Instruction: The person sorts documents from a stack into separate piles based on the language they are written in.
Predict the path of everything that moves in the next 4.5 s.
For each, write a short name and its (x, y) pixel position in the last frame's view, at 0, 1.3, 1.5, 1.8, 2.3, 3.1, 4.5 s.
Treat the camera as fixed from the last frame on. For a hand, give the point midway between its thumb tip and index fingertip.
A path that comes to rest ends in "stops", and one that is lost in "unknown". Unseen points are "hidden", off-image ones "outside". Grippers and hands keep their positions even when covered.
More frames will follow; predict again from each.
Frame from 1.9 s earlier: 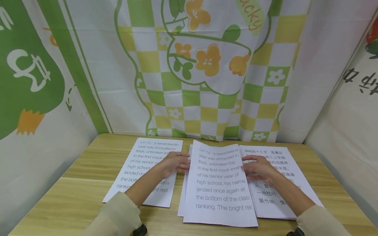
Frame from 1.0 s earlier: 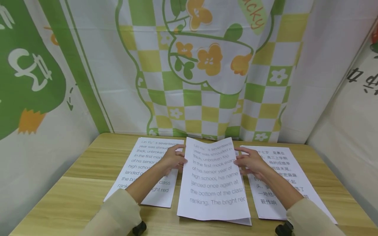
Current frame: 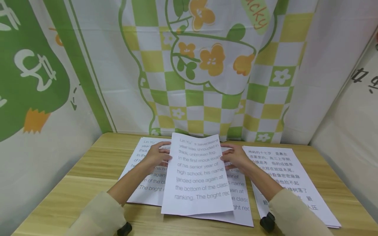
white sheet with English text: (197, 174) (171, 174) (166, 174) (161, 173) (157, 173) (152, 172) (153, 172)
left hand: (167, 149) (147, 149) (144, 148) (139, 148) (134, 148) (130, 149) (169, 150)
right hand: (215, 151) (194, 155) (190, 156) (185, 156) (181, 156) (177, 153) (215, 153)

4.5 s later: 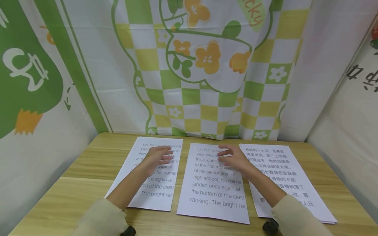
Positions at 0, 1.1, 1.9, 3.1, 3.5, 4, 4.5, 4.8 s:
white sheet with English text: (213, 180) (213, 180) (214, 181) (216, 183) (216, 183) (216, 182) (208, 178) (202, 177)
left hand: (166, 149) (177, 153) (177, 154) (185, 157) (187, 157) (186, 156) (176, 153) (172, 153)
right hand: (212, 152) (238, 156) (240, 156) (234, 158) (233, 158) (233, 157) (227, 152) (222, 151)

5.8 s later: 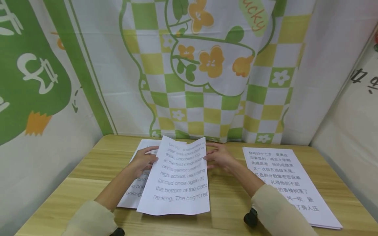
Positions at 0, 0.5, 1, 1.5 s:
white sheet with English text: (178, 176) (165, 174) (158, 175) (154, 174)
left hand: (154, 152) (142, 152) (135, 153) (131, 153)
right hand: (199, 150) (188, 149) (180, 152) (182, 153)

